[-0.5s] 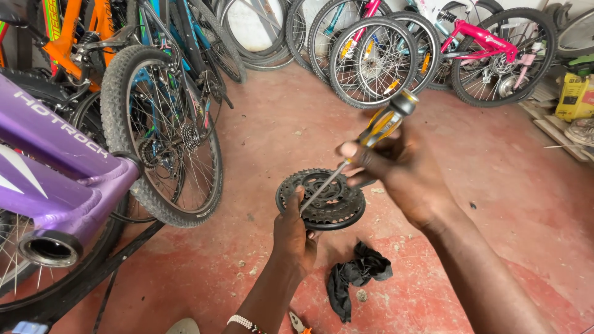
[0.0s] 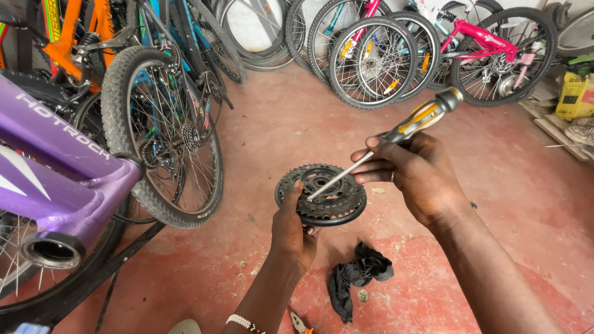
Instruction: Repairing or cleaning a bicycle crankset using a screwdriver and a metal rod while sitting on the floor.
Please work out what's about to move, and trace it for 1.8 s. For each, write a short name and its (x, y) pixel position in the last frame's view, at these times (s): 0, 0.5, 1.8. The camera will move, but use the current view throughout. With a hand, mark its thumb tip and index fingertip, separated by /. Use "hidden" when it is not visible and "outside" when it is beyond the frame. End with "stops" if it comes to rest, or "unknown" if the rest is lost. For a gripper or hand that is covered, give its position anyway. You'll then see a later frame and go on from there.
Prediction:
yellow and grey handled screwdriver: (390, 141) (388, 155) (386, 156)
right hand: (379, 144)/(369, 145) (378, 151)/(376, 156) (381, 149)/(379, 155)

